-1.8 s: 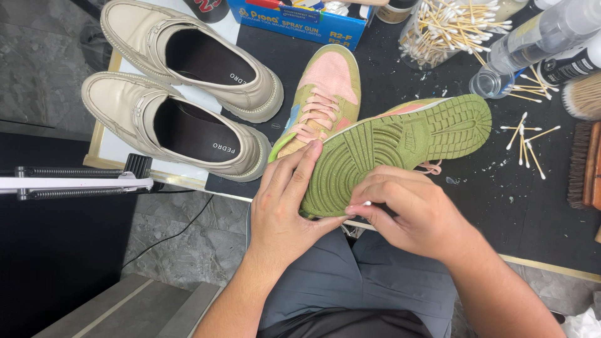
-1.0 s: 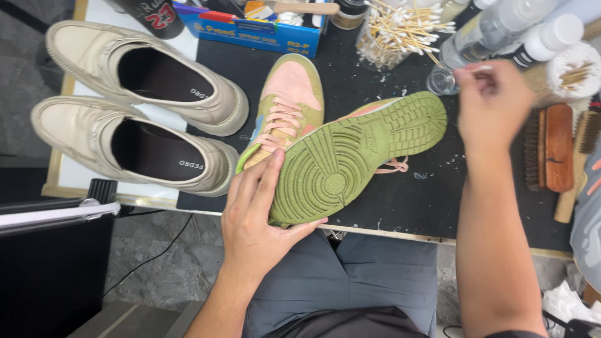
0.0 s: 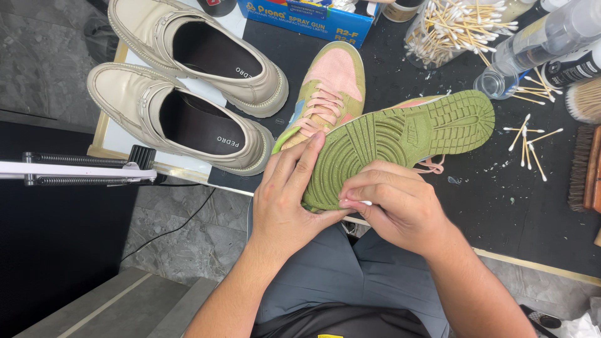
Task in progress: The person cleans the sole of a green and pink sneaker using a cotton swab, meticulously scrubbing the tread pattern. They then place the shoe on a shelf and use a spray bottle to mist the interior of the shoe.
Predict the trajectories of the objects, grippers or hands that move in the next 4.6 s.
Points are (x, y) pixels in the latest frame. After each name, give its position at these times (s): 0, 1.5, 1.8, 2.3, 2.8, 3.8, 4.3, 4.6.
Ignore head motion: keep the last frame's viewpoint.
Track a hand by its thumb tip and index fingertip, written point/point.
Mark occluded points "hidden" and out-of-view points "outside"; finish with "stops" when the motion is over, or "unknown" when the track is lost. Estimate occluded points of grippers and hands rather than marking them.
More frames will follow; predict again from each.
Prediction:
green and pink sneaker (first of pair): (394, 146) (395, 147) (394, 150) (402, 154) (406, 150) (405, 142) (412, 163) (406, 238)
cotton swab: (357, 203) (355, 202) (470, 184) (503, 199) (405, 216) (370, 206) (524, 172) (524, 172)
left hand: (352, 209)/(322, 133) (352, 207)/(307, 129) (354, 213)/(302, 129) (355, 213)/(323, 134) (359, 214)/(335, 121) (363, 207)/(331, 122) (362, 216)/(351, 142) (352, 302)/(342, 198)
right hand: (346, 204)/(354, 198) (343, 210)/(355, 201) (457, 178)/(472, 182) (498, 194)/(506, 199) (404, 217)/(412, 213) (371, 215)/(376, 217) (489, 200)/(513, 191) (439, 214)/(520, 238)

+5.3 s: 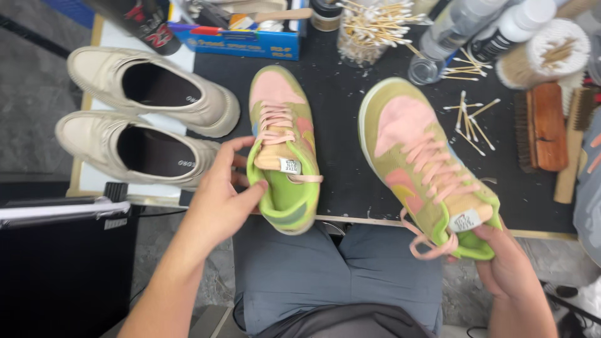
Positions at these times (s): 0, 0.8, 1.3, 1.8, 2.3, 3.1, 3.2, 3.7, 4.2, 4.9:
green and pink sneaker (first of pair): (427, 169) (371, 225) (339, 206) (337, 202) (335, 204) (342, 205) (342, 204) (333, 187) (337, 185) (359, 198)
green and pink sneaker (second of pair): (284, 150) (354, 148) (354, 148) (354, 148) (354, 148) (349, 146) (353, 145) (384, 146) (387, 146) (401, 151)
left hand: (264, 186)/(255, 144) (250, 206)/(286, 168) (255, 180)/(266, 165) (288, 202)/(288, 185) (295, 230)/(286, 158) (319, 231)/(311, 176) (317, 227)/(309, 175) (341, 248)/(325, 238) (364, 247)/(362, 243) (408, 155)/(391, 108)
right hand: (480, 224)/(465, 197) (465, 251)/(435, 234) (429, 222)/(424, 200) (359, 247)/(358, 197) (364, 220)/(357, 208) (403, 183)/(400, 157) (412, 181)/(409, 164) (435, 178)/(447, 141) (438, 164)/(446, 159) (459, 188)/(470, 182)

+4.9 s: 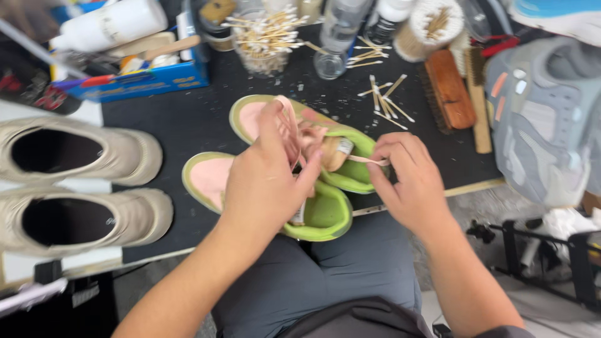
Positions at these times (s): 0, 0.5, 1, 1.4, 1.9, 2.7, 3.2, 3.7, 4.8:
green and pink sneaker (first of pair): (286, 202) (254, 195) (255, 192) (299, 198) (311, 197) (297, 184) (264, 178) (314, 177) (318, 166)
green and pink sneaker (second of pair): (317, 146) (314, 141) (305, 139) (344, 142) (342, 143) (307, 135) (270, 135) (317, 131) (283, 150)
left hand: (312, 151)/(282, 112) (353, 172)/(351, 160) (368, 174)/(361, 163) (301, 123)/(312, 118) (342, 164)/(359, 128) (295, 130)/(299, 136) (214, 96)/(211, 105) (301, 130)/(301, 120) (277, 156)/(275, 156)
right hand: (373, 166)/(379, 159) (453, 192)/(466, 186) (462, 192)/(472, 187) (433, 187)/(439, 173) (518, 209)/(528, 202) outside outside outside outside

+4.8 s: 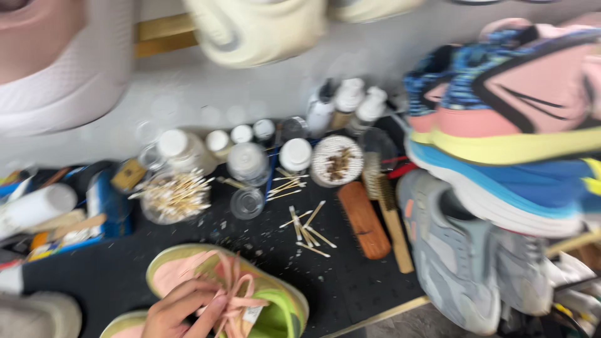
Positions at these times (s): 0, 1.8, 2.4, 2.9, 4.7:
green and pink sneaker (second of pair): (228, 289) (264, 254) stops
left hand: (219, 303)/(218, 301) (457, 187)/(486, 126) outside outside outside
right hand: (423, 56)/(419, 56) outside outside outside outside

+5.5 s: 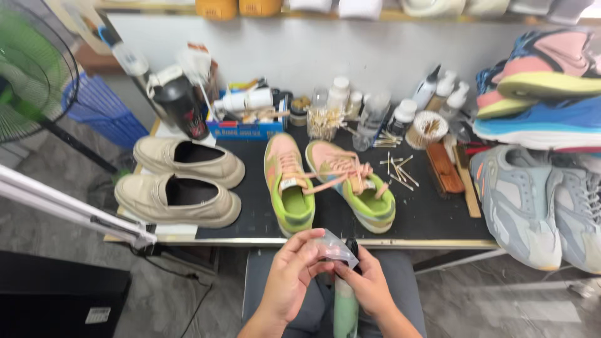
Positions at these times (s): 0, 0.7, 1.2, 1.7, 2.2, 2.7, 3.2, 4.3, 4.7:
mint green hand pump with black nozzle: (347, 293) (384, 276) (354, 270) (342, 261) (346, 260) (352, 261) (357, 265) (345, 286) (348, 286)
bunch of clear plastic bags: (195, 62) (195, 62) (163, 45) (166, 49) (170, 53) (187, 59) (207, 71) (312, 236) (309, 242)
clear plastic air bag with green recycling label: hidden hidden hidden hidden hidden hidden hidden (333, 221) (329, 236)
left hand: (312, 242)/(319, 225) (365, 215)/(367, 200) (186, 61)/(162, 55) (150, 43)/(146, 46) (150, 36)/(144, 40) (158, 44)/(146, 40) (166, 43)/(159, 30) (324, 253)/(307, 213) (311, 238)/(306, 222)
right hand: (334, 264)/(334, 246) (386, 247)/(387, 245) (352, 246)/(340, 231) (342, 237)/(329, 226) (345, 234)/(334, 223) (353, 233)/(342, 220) (359, 235)/(349, 224) (337, 250)/(330, 234) (339, 250)/(332, 236)

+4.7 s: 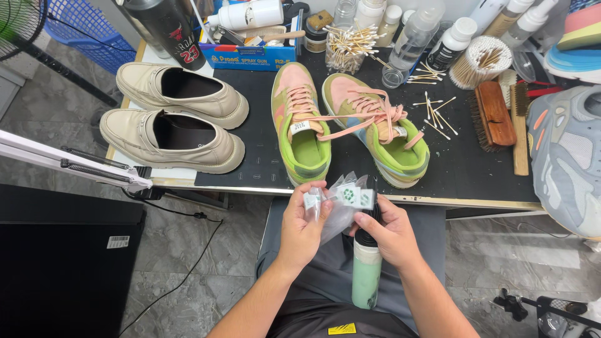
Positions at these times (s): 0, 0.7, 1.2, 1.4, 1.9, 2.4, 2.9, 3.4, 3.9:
mint green hand pump with black nozzle: (367, 256) (372, 258) (376, 252) (376, 250) (375, 248) (374, 247) (375, 247) (373, 255) (385, 243)
bunch of clear plastic bags: (329, 207) (316, 212) (307, 213) (251, 187) (183, 125) (168, 118) (168, 114) (176, 134) (176, 134)
clear plastic air bag with green recycling label: (349, 201) (358, 208) (347, 211) (359, 212) (361, 211) (360, 212) (362, 210) (346, 218) (342, 212)
left hand: (330, 203)/(325, 185) (335, 238)/(331, 211) (328, 207)/(328, 192) (260, 167)/(243, 151) (199, 121)/(181, 116) (187, 137)/(185, 135) (195, 125)/(187, 122) (345, 208)/(344, 186) (325, 187)/(329, 177)
right hand: (359, 217)/(353, 201) (365, 212)/(359, 199) (369, 213)/(362, 202) (372, 206)/(365, 198) (375, 207)/(367, 197) (373, 206)/(365, 197) (373, 207)/(365, 197) (364, 213)/(356, 205) (390, 211)/(402, 189)

